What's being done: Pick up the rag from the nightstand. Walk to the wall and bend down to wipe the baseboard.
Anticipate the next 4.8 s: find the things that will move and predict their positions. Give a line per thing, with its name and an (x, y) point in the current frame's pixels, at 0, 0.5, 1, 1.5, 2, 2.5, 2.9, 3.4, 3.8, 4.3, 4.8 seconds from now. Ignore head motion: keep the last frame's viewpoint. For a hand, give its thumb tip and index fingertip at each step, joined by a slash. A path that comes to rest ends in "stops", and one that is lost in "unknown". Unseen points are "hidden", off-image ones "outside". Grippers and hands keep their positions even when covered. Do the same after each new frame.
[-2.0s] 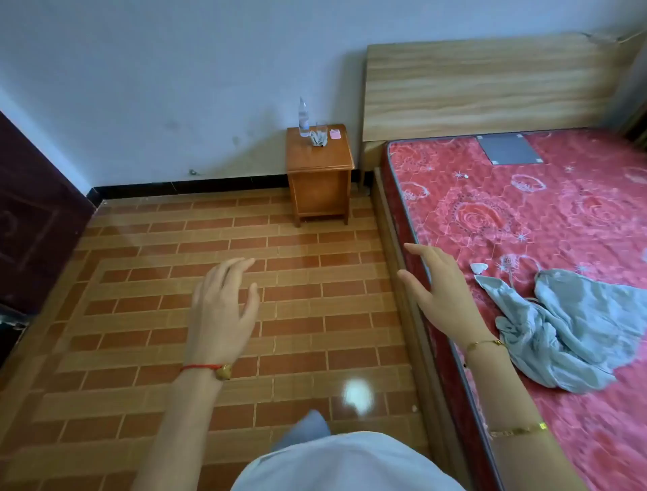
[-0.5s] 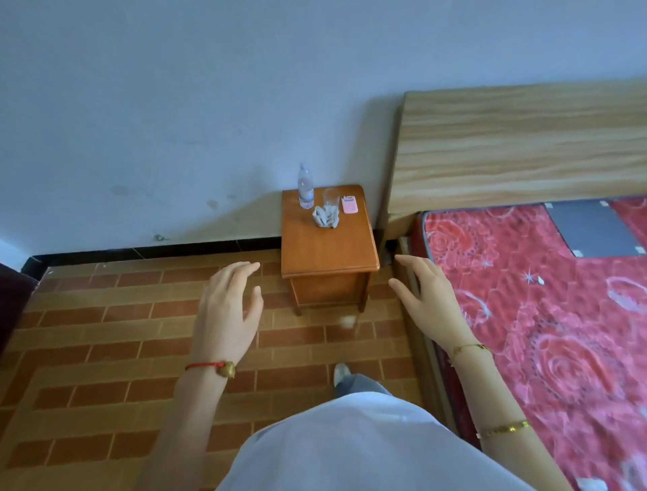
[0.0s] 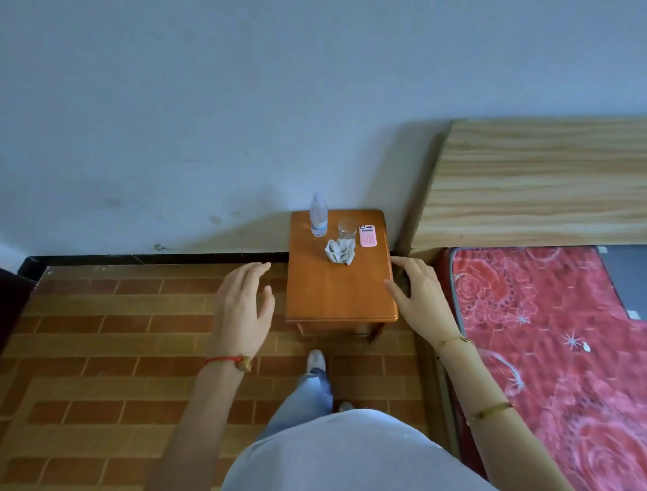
crumpled gray rag: (340, 251) (340, 251) (334, 251) (332, 260) (330, 243) (278, 243) (151, 305) outside outside outside hidden
left hand: (263, 289)/(266, 268) (282, 252)/(284, 238) (302, 279)/(300, 269) (301, 288)/(299, 277) (271, 267)/(272, 259) (202, 300)/(205, 292) (75, 429)/(80, 416) outside outside outside unknown
right hand: (385, 279)/(392, 256) (353, 238)/(360, 223) (329, 257)/(335, 242) (331, 262)/(334, 254) (327, 246)/(326, 229) (277, 252)/(268, 233) (149, 317)/(134, 300) outside outside outside unknown

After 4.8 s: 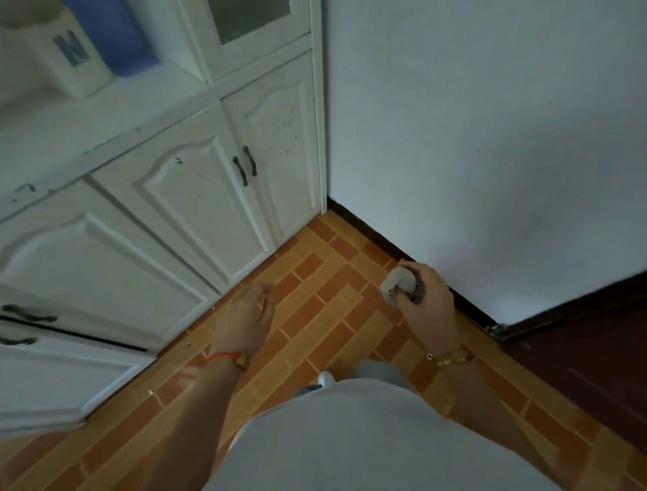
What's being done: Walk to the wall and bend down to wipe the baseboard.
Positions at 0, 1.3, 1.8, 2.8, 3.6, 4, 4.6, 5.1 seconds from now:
crumpled gray rag: (401, 284) (346, 130) (338, 179) (335, 216) stops
left hand: (269, 298)/(273, 288) (285, 119)/(290, 123) (304, 177)/(306, 181) (313, 232)/(316, 228) stops
right hand: (392, 290)/(401, 266) (342, 135)/(352, 121) (335, 183)/(342, 174) (333, 218)/(339, 215) (340, 213)/(342, 216) stops

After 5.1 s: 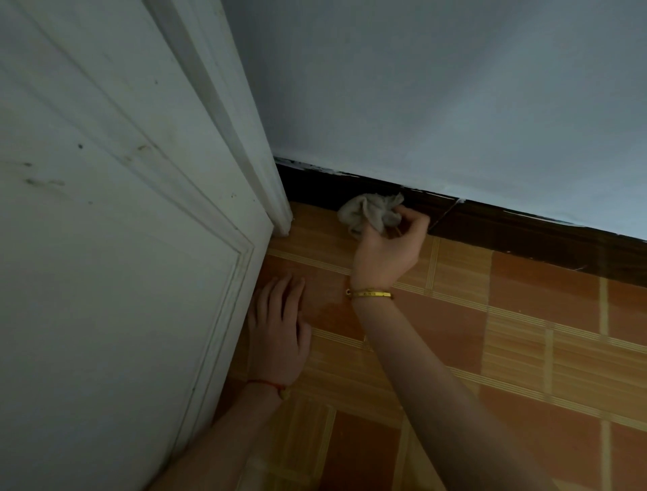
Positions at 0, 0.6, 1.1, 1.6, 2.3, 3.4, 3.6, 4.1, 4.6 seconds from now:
crumpled gray rag: (370, 213) (367, 209) (361, 209) (352, 215) (358, 250) (366, 240) (323, 233) (374, 239) (415, 247)
right hand: (369, 207)/(393, 211) (368, 204)/(389, 211) (364, 211)/(388, 202) (350, 226)/(362, 207) (356, 253)/(365, 242) (368, 245)/(378, 223) (321, 239)/(333, 214) (374, 244)/(389, 225) (415, 251)/(436, 237)

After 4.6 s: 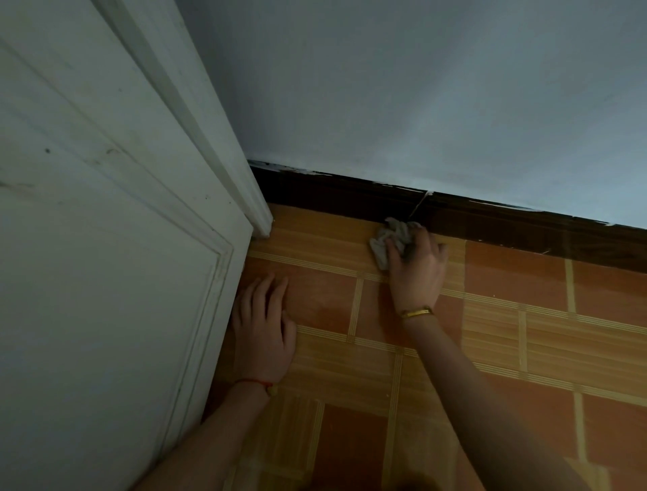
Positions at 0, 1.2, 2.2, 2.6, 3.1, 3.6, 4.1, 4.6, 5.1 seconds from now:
crumpled gray rag: (392, 240) (331, 203) (318, 205) (345, 210) (334, 195) (338, 202) (403, 228) (371, 212) (320, 196)
right hand: (392, 244)/(412, 230) (331, 199)/(356, 202) (318, 199)/(337, 210) (345, 203)/(361, 215) (336, 186)/(353, 202) (338, 194)/(356, 205) (402, 222)/(418, 230) (373, 204)/(389, 218) (321, 186)/(339, 198)

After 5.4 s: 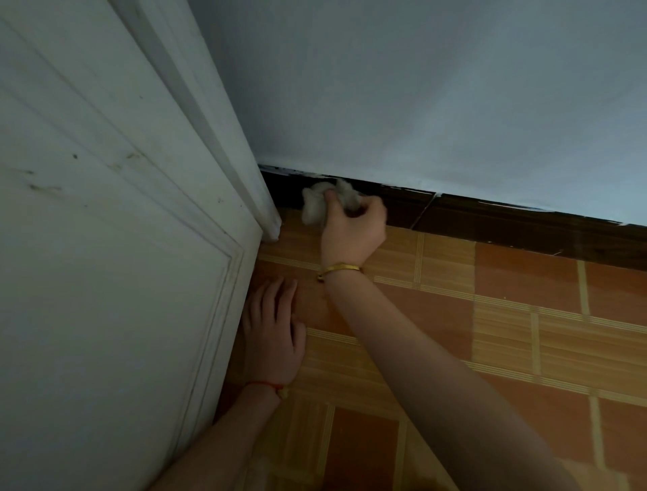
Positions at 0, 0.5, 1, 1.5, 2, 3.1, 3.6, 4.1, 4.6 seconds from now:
crumpled gray rag: (331, 199) (380, 205) (460, 223) (437, 236) (439, 217) (438, 228) (451, 242) (526, 230) (497, 228)
left hand: (294, 317)/(291, 284) (296, 315)/(291, 286) (349, 308)/(345, 279) stops
right hand: (327, 191)/(347, 202) (384, 198)/(402, 212) (462, 215)/(478, 231) (440, 228)/(454, 237) (440, 211)/(460, 223) (440, 225)/(456, 232) (456, 235)/(471, 242) (527, 223)/(542, 237) (498, 219)/(516, 231)

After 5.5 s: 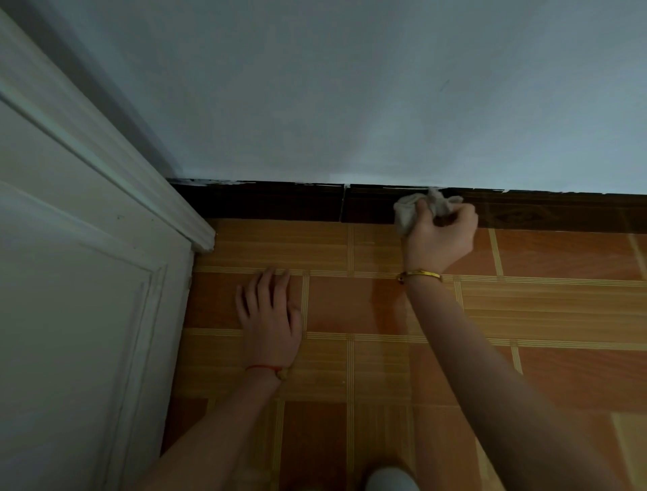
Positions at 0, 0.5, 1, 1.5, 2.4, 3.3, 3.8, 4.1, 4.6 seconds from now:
crumpled gray rag: (423, 208) (421, 207) (421, 211) (427, 212) (492, 220) (403, 226) (431, 216) (489, 212) (471, 211)
left hand: (288, 304)/(283, 276) (328, 297)/(323, 267) (352, 301)/(345, 272) (351, 301)/(344, 272) (351, 298)/(343, 271) (350, 297)/(344, 270) (350, 298)/(343, 271) (351, 299)/(343, 273) (376, 288)/(369, 262)
right hand: (422, 200)/(437, 210) (423, 199)/(439, 210) (426, 205)/(441, 213) (430, 208)/(446, 214) (492, 210)/(507, 220) (405, 228)/(417, 225) (434, 211)/(448, 215) (493, 202)/(508, 211) (476, 203)/(490, 210)

